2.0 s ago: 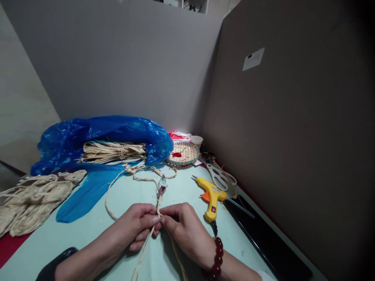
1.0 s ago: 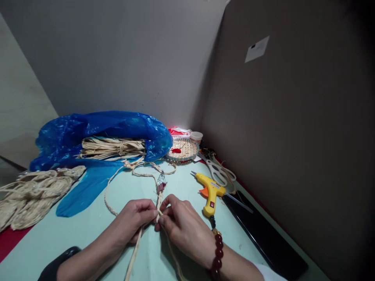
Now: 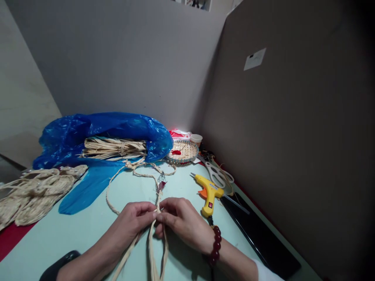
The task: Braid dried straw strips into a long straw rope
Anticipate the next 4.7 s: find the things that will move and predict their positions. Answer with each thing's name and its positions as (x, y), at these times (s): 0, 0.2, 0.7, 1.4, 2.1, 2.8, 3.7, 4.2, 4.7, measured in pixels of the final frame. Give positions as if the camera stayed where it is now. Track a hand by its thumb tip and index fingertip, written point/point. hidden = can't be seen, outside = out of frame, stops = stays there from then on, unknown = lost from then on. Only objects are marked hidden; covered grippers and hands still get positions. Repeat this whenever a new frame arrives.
left hand: (164, 212)/(162, 223) (163, 214)/(159, 224) (156, 212)/(154, 228) (166, 234)/(165, 248) (161, 209)/(155, 217) (159, 210)/(150, 223) (160, 218)/(154, 228) (158, 235)/(162, 244) (162, 235)/(161, 246)
right hand: (157, 213)/(156, 220) (160, 215)/(160, 227) (161, 212)/(165, 228) (161, 218)/(154, 229) (163, 216)/(160, 230) (156, 250)/(152, 241) (159, 214)/(158, 224) (161, 217)/(154, 224) (158, 218)/(153, 227)

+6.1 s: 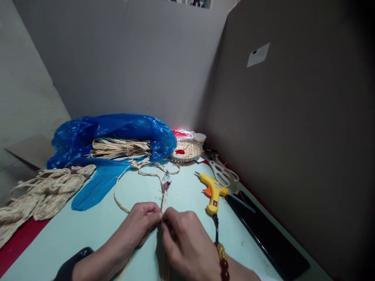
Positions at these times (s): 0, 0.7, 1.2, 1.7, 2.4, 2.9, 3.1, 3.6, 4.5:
left hand: (167, 212)/(158, 222) (165, 214)/(161, 228) (162, 216)/(160, 233) (173, 251)/(172, 263) (169, 215)/(164, 218) (168, 209)/(159, 223) (167, 213)/(157, 224) (165, 215)/(162, 227) (162, 219)/(156, 235)
right hand: (167, 228)/(164, 232) (159, 215)/(161, 224) (165, 213)/(163, 232) (162, 216)/(156, 229) (164, 215)/(161, 232) (163, 218)/(159, 215) (171, 216)/(169, 224) (162, 251)/(157, 240) (164, 214)/(164, 226)

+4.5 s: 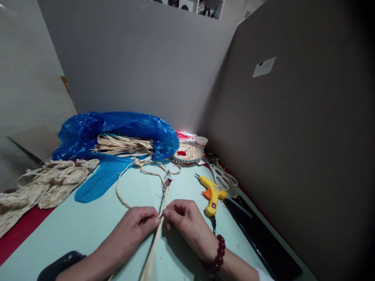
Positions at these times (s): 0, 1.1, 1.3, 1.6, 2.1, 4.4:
left hand: (162, 216)/(156, 230) (169, 214)/(165, 222) (167, 217)/(165, 222) (166, 214)/(161, 226) (164, 219)/(156, 225) (159, 214)/(158, 221)
right hand: (164, 211)/(164, 223) (160, 217)/(160, 217) (163, 220)/(159, 227) (167, 223)/(164, 232) (167, 220)/(172, 235) (158, 216)/(158, 234)

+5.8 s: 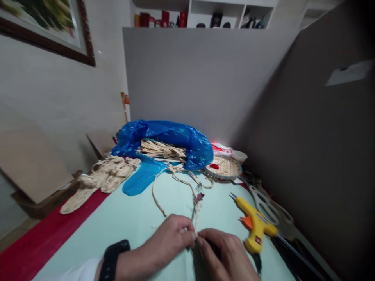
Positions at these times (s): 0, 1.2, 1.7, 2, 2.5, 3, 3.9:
braided straw rope: (196, 222) (198, 225) (199, 226) (199, 225) (200, 222) (198, 224) (197, 231)
left hand: (197, 238)/(194, 245) (202, 242)/(195, 256) unknown
right hand: (198, 236)/(200, 258) (200, 235)/(202, 258) (200, 242)/(211, 266) (197, 235)/(191, 256) (202, 231)/(191, 253) (198, 236)/(193, 259) (199, 261)/(195, 263)

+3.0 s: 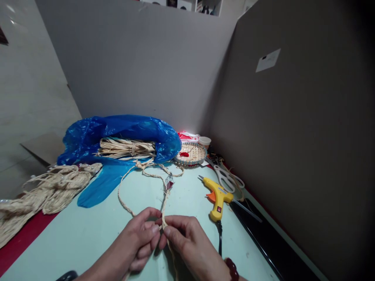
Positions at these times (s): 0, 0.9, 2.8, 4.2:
braided straw rope: (163, 214) (163, 221) (157, 218) (162, 221)
left hand: (165, 220)/(163, 219) (166, 232)/(161, 242) (145, 266)/(158, 275) (163, 227)/(154, 242)
right hand: (162, 227)/(157, 249) (165, 248)/(163, 251) (157, 228)/(168, 252) (170, 243)/(173, 263)

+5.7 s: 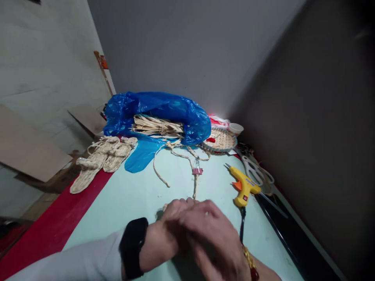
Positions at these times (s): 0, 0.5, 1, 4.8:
braided straw rope: hidden hidden (195, 192) (161, 148)
pink binder clip: (197, 170) (197, 170) (197, 170) (196, 156)

